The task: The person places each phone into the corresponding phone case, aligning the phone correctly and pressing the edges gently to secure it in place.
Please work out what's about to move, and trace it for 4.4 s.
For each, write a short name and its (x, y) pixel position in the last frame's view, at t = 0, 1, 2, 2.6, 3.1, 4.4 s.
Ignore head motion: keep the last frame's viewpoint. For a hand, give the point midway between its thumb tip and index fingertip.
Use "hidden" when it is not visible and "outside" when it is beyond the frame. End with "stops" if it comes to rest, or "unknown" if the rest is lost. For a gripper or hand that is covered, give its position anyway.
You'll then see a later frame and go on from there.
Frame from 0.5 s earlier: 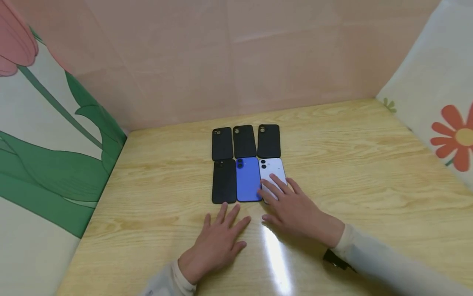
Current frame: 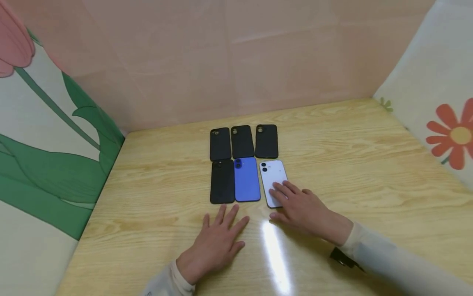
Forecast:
white smartphone: (275, 183) (294, 185) (291, 181) (268, 208) (265, 213) (261, 208)
black phone case: (267, 141) (267, 141) (267, 141) (267, 141) (267, 141) (277, 155)
left hand: (259, 229) (262, 231) (285, 204) (266, 184) (267, 188) (260, 189)
right hand: (283, 203) (312, 197) (308, 184) (288, 208) (277, 207) (308, 167)

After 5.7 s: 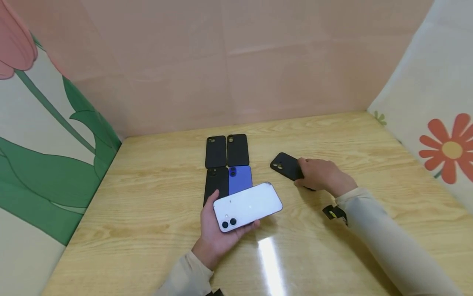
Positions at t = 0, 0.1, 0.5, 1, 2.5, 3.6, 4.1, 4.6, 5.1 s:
white smartphone: (248, 207) (248, 207) (247, 206) (249, 205) (253, 204) (248, 191) (261, 174) (268, 168) (269, 170)
black phone case: (293, 170) (293, 170) (296, 174) (283, 153) (252, 201) (248, 190) (261, 173) (269, 167) (269, 169)
left hand: (244, 190) (243, 190) (246, 191) (246, 187) (257, 194) (242, 187) (256, 173) (259, 174) (260, 178)
right hand: (310, 173) (311, 175) (311, 175) (301, 161) (271, 209) (255, 216) (267, 194) (270, 188) (267, 189)

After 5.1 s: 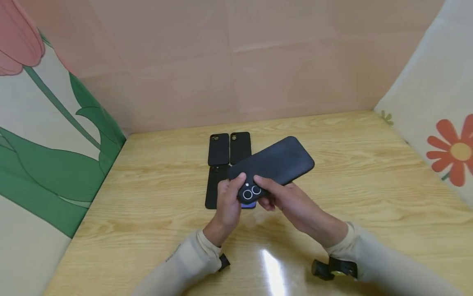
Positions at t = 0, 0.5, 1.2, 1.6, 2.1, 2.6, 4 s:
white smartphone: (271, 169) (271, 169) (262, 169) (248, 162) (233, 172) (234, 171) (250, 163)
black phone case: (271, 169) (271, 168) (262, 168) (248, 161) (233, 171) (234, 170) (250, 163)
left hand: (262, 176) (264, 181) (249, 179) (242, 172) (259, 182) (258, 177) (266, 184)
right hand: (269, 188) (269, 186) (278, 173) (282, 175) (275, 193) (272, 193) (271, 187)

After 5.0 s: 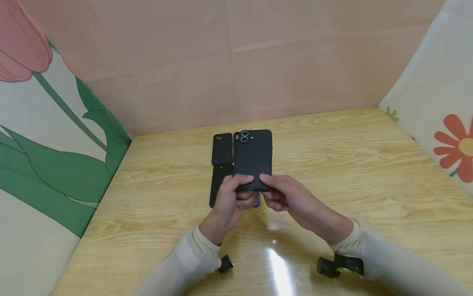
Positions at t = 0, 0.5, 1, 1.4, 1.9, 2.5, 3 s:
white smartphone: (253, 160) (261, 154) (264, 163) (256, 157) (243, 166) (256, 158) (276, 171)
black phone case: (253, 160) (261, 154) (264, 163) (256, 157) (243, 166) (256, 158) (276, 171)
left hand: (265, 184) (273, 179) (253, 182) (251, 169) (255, 180) (241, 173) (279, 198)
right hand: (278, 187) (277, 181) (289, 167) (290, 168) (283, 183) (296, 164) (309, 146)

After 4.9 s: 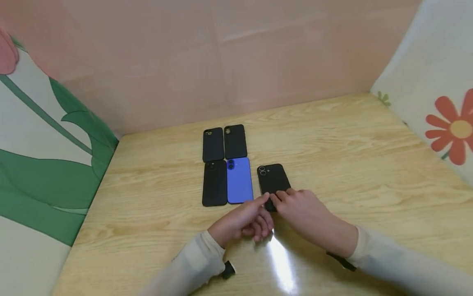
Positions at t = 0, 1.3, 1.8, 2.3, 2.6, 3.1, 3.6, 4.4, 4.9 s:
white smartphone: (275, 186) (266, 139) stops
black phone case: (275, 186) (266, 139) stops
blue smartphone: (239, 181) (239, 181) (238, 180) (249, 192) (251, 196) (247, 180) (235, 174) (209, 162) (206, 160)
black phone case: (235, 141) (235, 141) (235, 141) (235, 141) (235, 141) (235, 141) (235, 141) (235, 144) (253, 174)
left hand: (283, 211) (288, 220) (275, 209) (259, 173) (255, 169) (240, 175) (242, 164) (214, 149) (210, 149)
right hand: (292, 204) (277, 149) (257, 183) (262, 208) (262, 207) (261, 183) (252, 186) (252, 166) (272, 197)

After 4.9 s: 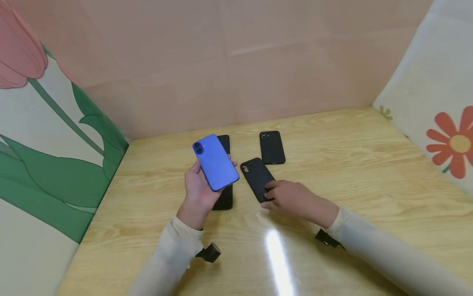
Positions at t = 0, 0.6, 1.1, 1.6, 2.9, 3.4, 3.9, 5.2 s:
blue smartphone: (216, 163) (223, 166) (225, 171) (244, 176) (235, 169) (265, 153) (280, 161) (264, 165)
black phone case: (259, 179) (274, 185) (282, 180) (259, 155) (235, 167) (265, 151) (280, 161) (264, 164)
left hand: (219, 153) (225, 150) (222, 156) (229, 155) (223, 155) (246, 154) (264, 167) (250, 171)
right hand: (277, 202) (290, 194) (292, 179) (276, 164) (271, 174) (295, 149) (277, 170) (286, 168)

